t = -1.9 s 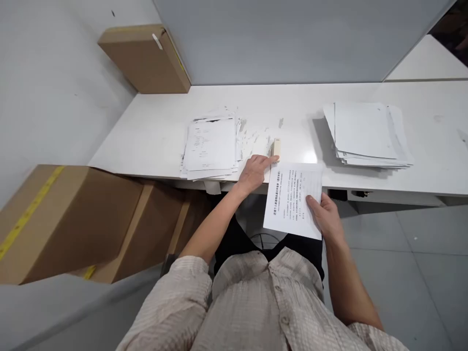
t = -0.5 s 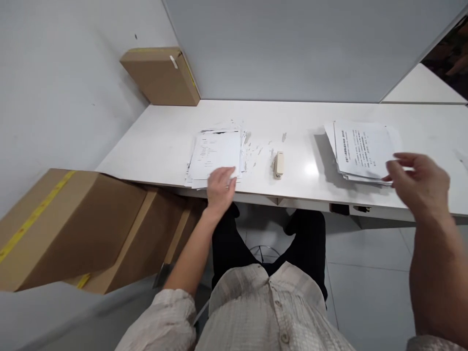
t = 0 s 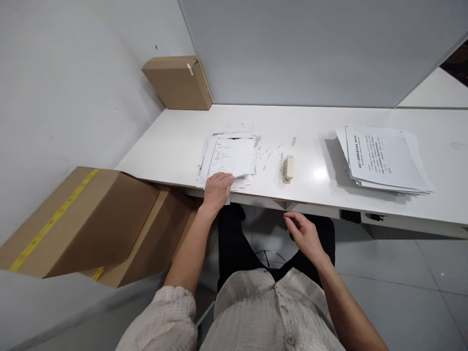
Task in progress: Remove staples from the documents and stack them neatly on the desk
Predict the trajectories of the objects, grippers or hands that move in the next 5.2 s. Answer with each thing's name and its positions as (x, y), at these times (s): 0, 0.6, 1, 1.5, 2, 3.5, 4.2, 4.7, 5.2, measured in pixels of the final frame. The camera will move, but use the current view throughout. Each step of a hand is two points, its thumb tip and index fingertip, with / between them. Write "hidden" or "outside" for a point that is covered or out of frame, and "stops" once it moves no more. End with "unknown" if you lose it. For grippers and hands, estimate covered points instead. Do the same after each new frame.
printed sheet with black-streaked edge: (232, 157) (230, 160) (267, 201) (276, 217) (276, 218) (292, 220) hidden hidden hidden
printed form with QR code: hidden hidden (229, 161) (229, 161) (228, 158) (262, 210) (274, 215) (271, 197) (305, 170)
left hand: (232, 180)/(236, 178) (229, 177)/(230, 177) (264, 235)/(270, 234) (240, 185)/(236, 171) (226, 171)/(228, 173) (242, 230)/(242, 225) (255, 238)/(255, 240) (248, 219)/(250, 213) (279, 174)/(264, 145)
right hand: (287, 219)/(284, 216) (278, 225)/(275, 222) (285, 211)/(275, 208) (287, 224)/(284, 220) (287, 225)/(284, 221) (291, 220)/(283, 213) (288, 222)/(286, 213) (298, 224)/(297, 216) (324, 173)/(321, 165)

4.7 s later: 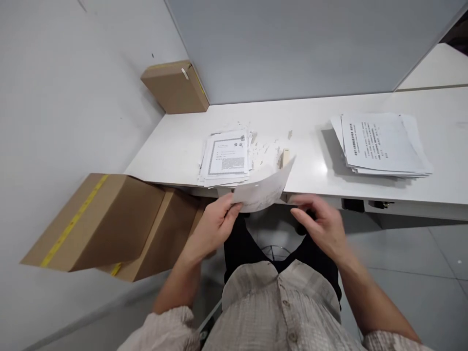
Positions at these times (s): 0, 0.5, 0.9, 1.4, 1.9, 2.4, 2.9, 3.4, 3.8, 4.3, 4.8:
printed form with QR code: (263, 189) (294, 160) (293, 160) (292, 181) (299, 215) (302, 209) (303, 209) (303, 209) (389, 186) (374, 140) (374, 140)
left hand: (242, 210)/(244, 205) (267, 165)/(252, 140) (273, 160)/(275, 157) (268, 174)/(270, 181) (272, 179)/(274, 172) (272, 177)/(286, 168) (273, 175)/(285, 170) (273, 177)/(286, 168) (272, 176)/(281, 161) (262, 178)/(272, 169) (235, 177)/(235, 172)
right hand: (290, 213)/(289, 205) (313, 162)/(310, 155) (311, 161)/(309, 153) (309, 187)/(305, 177) (311, 213)/(308, 209) (314, 207)/(312, 205) (315, 205)/(313, 203) (316, 207)/(314, 202) (401, 186)/(398, 181) (402, 141)/(413, 137) (290, 212)/(288, 207)

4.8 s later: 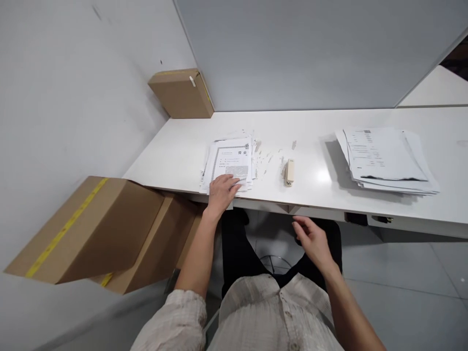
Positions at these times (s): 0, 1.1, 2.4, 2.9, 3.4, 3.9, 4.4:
certificate sheet with decorative border: (231, 163) (278, 221) hidden hidden hidden hidden hidden
white sheet with sparse small print: hidden (232, 161) (277, 222) (306, 175) (300, 175) (295, 212) (311, 227)
left hand: (240, 185)/(239, 180) (236, 187)/(239, 179) (256, 221)/(255, 217) (274, 181)/(276, 173) (276, 172)/(277, 175) (272, 197)/(276, 196) (278, 179)/(290, 171)
right hand: (295, 224)/(293, 218) (290, 227)/(285, 218) (289, 229)/(284, 220) (315, 189)/(312, 182) (310, 182)/(307, 173) (312, 221)/(307, 212) (323, 229)/(318, 221)

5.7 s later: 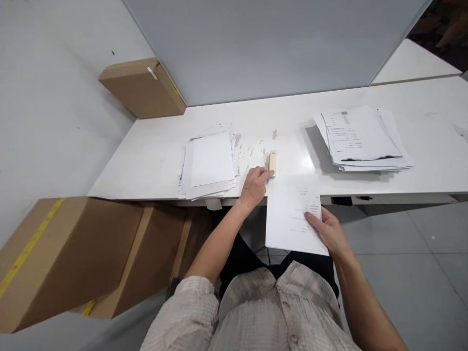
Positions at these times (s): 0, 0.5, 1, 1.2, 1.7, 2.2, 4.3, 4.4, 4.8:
white sheet with sparse small print: (295, 214) (314, 221) (369, 128) (361, 138) stops
plain-backed white sheet: (212, 159) (212, 159) (212, 159) (212, 159) (212, 159) (214, 170) hidden hidden hidden
white sheet with short title lines: hidden hidden hidden hidden hidden hidden (270, 226) (267, 219) (289, 175)
left hand: (260, 178)/(274, 173) (259, 180)/(274, 169) (259, 181)/(275, 169) (255, 182)/(268, 170) (216, 184)/(215, 177) (195, 184)/(197, 184) (238, 192)/(229, 211) (240, 193)/(232, 210) (250, 181)/(245, 167)
right hand: (307, 213)/(304, 206) (333, 223)/(333, 212) (394, 133)/(404, 125) (395, 139)/(407, 127) (283, 222)/(281, 213) (278, 218)/(276, 204) (308, 208)/(284, 209) (296, 209)/(283, 207) (315, 179)/(311, 176)

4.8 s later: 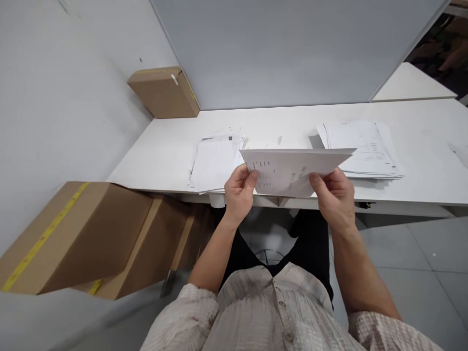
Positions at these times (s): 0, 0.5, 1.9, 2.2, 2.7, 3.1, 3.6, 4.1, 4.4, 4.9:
white sheet with short title lines: (291, 171) (292, 167) (287, 193) (296, 224) (298, 212) (296, 210) (297, 211) (324, 215) (377, 151) (358, 148)
left hand: (257, 173)/(253, 162) (259, 171)/(257, 173) (260, 192)/(263, 193) (265, 197)/(267, 193) (265, 178)/(278, 168) (263, 178)/(278, 170) (263, 178)/(278, 172) (263, 180)/(278, 169) (263, 180)/(277, 169) (243, 179)/(245, 171)
right hand: (313, 175)/(310, 173) (307, 173)/(307, 164) (302, 203)/(301, 195) (308, 216)/(306, 211) (309, 203)/(307, 199) (308, 201)/(307, 197) (309, 200)/(307, 196) (337, 211)/(339, 203) (392, 146)/(399, 142) (329, 179)/(329, 174)

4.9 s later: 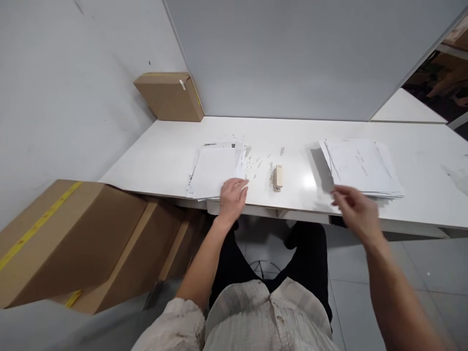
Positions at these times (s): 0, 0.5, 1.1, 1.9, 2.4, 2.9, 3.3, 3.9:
white sheet with lines of text: (216, 170) (217, 166) (251, 254) (282, 236) hidden hidden hidden hidden
densely printed table form: hidden hidden (213, 171) (213, 184) (269, 256) (270, 247) (281, 224) (291, 183)
left hand: (246, 189)/(248, 181) (223, 185)/(227, 186) (244, 241)/(255, 244) (194, 185)/(198, 185) (260, 214)/(258, 220) (270, 210)/(267, 214) (257, 204)/(260, 193) (270, 183)/(272, 175)
right hand: (332, 195)/(332, 189) (272, 234)/(267, 230) (260, 262)/(249, 258) (295, 236)/(287, 230) (275, 241)/(265, 241) (283, 236)/(268, 229) (299, 222)/(291, 215) (306, 187)/(303, 181)

